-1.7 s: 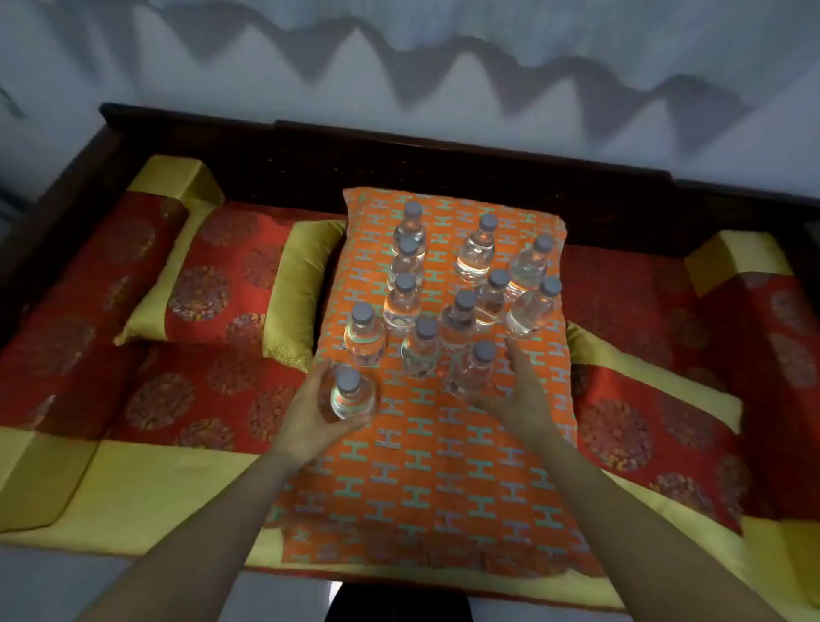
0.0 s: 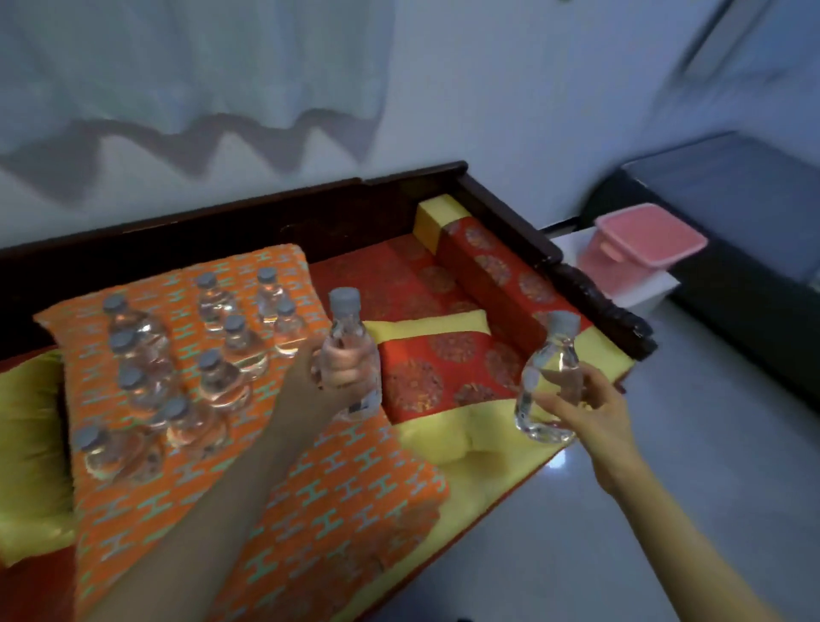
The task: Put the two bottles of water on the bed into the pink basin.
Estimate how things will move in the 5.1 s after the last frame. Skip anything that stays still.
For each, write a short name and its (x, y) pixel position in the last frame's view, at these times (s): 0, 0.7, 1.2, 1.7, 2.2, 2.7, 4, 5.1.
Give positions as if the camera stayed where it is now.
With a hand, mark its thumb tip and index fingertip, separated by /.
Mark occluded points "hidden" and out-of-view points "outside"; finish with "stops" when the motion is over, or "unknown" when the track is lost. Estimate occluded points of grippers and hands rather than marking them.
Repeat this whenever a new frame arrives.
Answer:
clear water bottle with grey cap: (350, 359) (663, 346) (699, 296) (727, 256) (703, 235) (652, 226) (627, 241) (635, 240)
clear water bottle with grey cap: (551, 382) (809, 371) (814, 328) outside (760, 233) (674, 233) (630, 250) (627, 252)
left hand: (373, 383)/(341, 342) (704, 376)/(669, 339) (737, 314)/(702, 288) (765, 266)/(731, 248) (736, 238)/(707, 226) (678, 222)/(653, 217) (642, 235)/(631, 227) (656, 173)/(644, 170)
right hand: (533, 398)/(554, 367) (817, 381)/outside outside outside (787, 230)/(786, 217) (692, 221)/(693, 211) (651, 228)/(650, 225) (679, 171)/(670, 166)

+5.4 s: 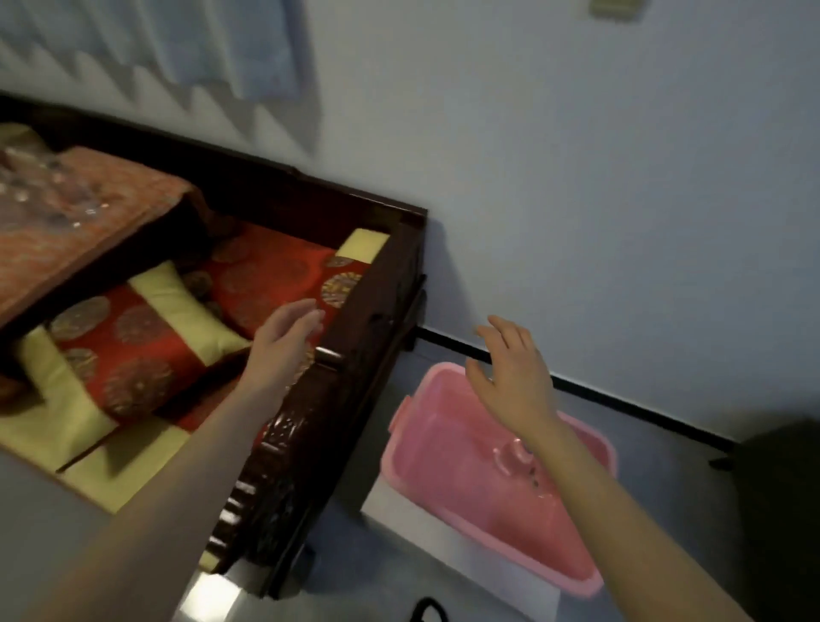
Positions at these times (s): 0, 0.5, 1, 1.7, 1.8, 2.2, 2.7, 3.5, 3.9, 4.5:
left hand: (319, 314)/(323, 304) outside outside outside outside outside outside outside outside outside
right hand: (471, 361)/(479, 332) outside outside outside outside outside outside outside outside outside

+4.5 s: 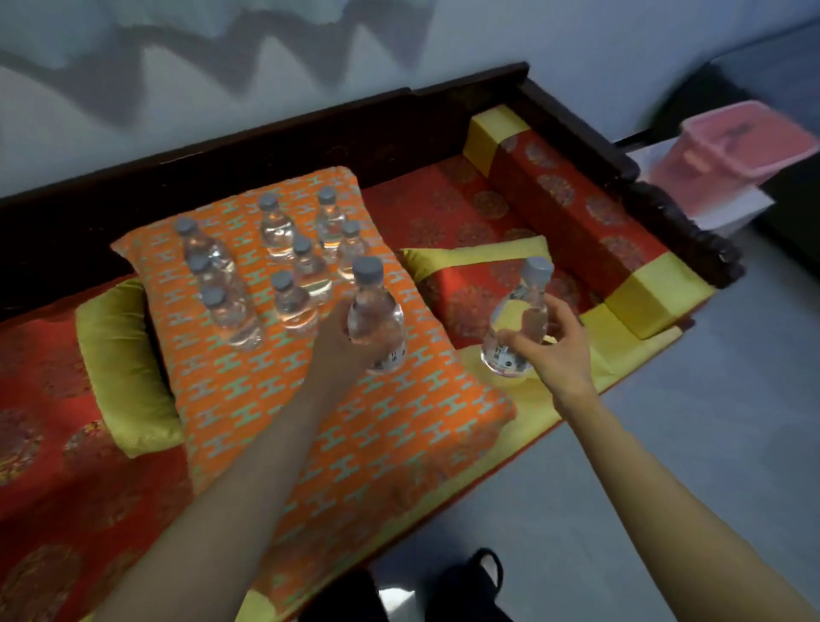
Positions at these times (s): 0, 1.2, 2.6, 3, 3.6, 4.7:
clear water bottle with grey cap: (375, 318) outside outside (769, 122) (719, 151) (731, 132)
clear water bottle with grey cap: (518, 321) outside outside outside (756, 145) (767, 135)
left hand: (398, 334)/(380, 309) outside outside/(812, 101) (783, 129)/(756, 120) (733, 155)/(709, 150) (730, 139)/(725, 128)
right hand: (497, 331)/(525, 299) outside outside (817, 117)/(817, 103) (750, 161)/(746, 147) (763, 147)/(750, 143)

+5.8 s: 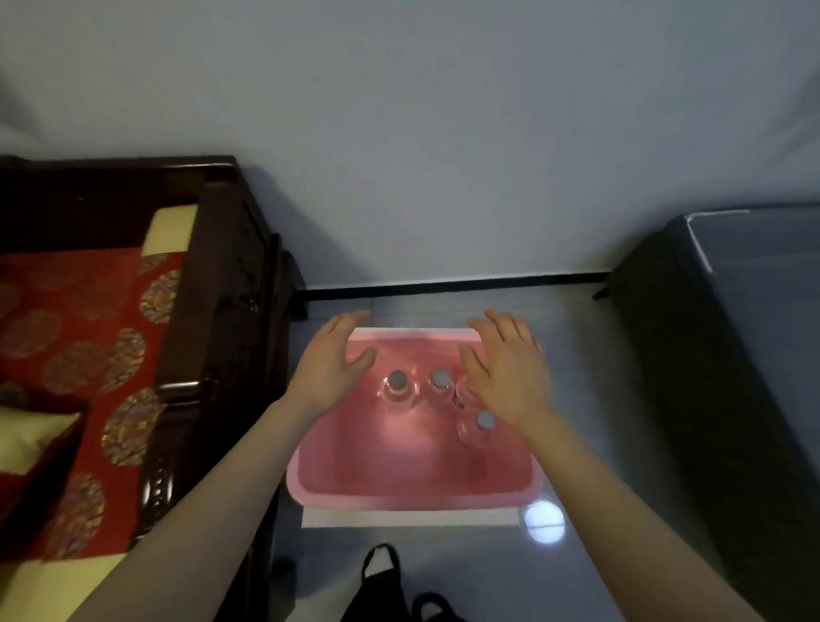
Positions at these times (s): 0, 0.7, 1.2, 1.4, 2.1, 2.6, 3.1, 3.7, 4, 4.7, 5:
left hand: (372, 350)/(365, 314) outside unknown
right hand: (467, 349)/(473, 325) outside unknown

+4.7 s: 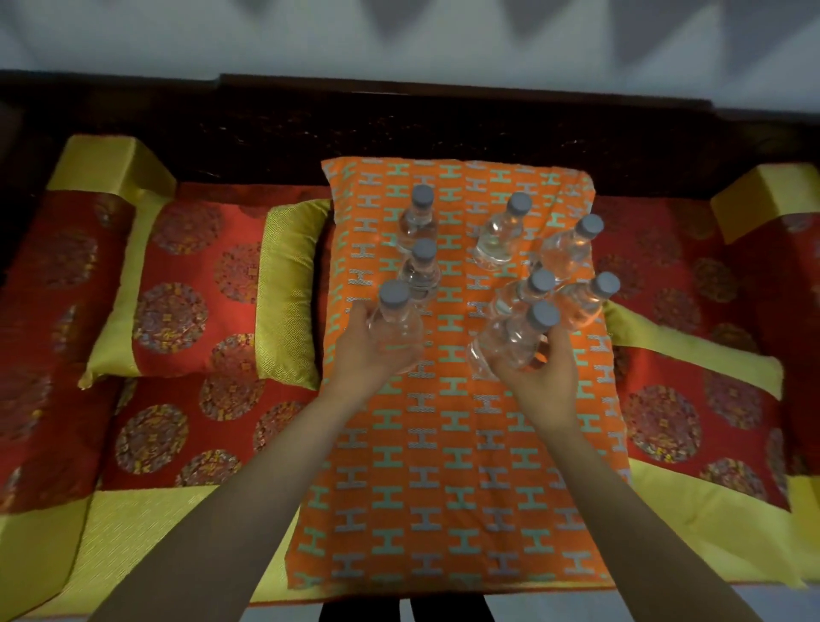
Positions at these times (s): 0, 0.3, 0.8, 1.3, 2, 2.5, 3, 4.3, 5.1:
clear water bottle with grey cap: (395, 327) (388, 325) (492, 382) outside outside outside outside outside outside
clear water bottle with grey cap: (512, 341) (546, 340) (719, 450) outside outside outside outside outside outside
left hand: (424, 348)/(389, 312) (425, 357)/(388, 311) (528, 426)/(506, 376) outside outside outside outside outside outside
right hand: (485, 354)/(518, 317) (522, 357)/(552, 317) (704, 483)/(731, 423) outside outside outside outside outside outside

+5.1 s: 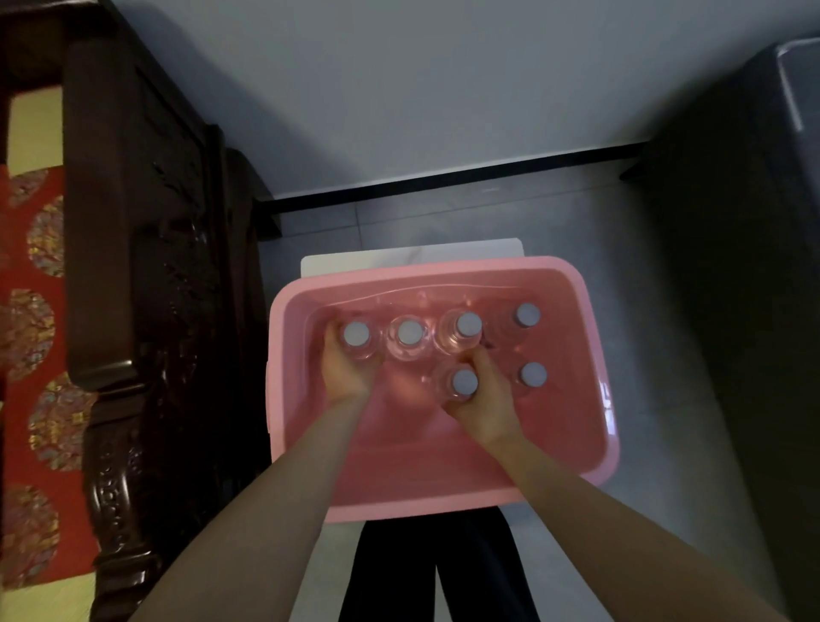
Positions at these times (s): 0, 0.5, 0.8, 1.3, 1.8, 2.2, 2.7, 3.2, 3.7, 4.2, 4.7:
clear water bottle with grey cap: (357, 340) (359, 336) (365, 337) (360, 369) hidden hidden hidden hidden hidden hidden hidden
clear water bottle with grey cap: (455, 383) (457, 379) (462, 378) (488, 424) hidden hidden hidden hidden hidden hidden hidden
left hand: (389, 347)/(353, 324) (374, 337)/(366, 325) (370, 336)/(366, 332) (355, 316)/(332, 280) unknown
right hand: (447, 400)/(457, 361) (470, 389)/(464, 373) (481, 391)/(471, 369) (483, 339)/(491, 291) outside unknown

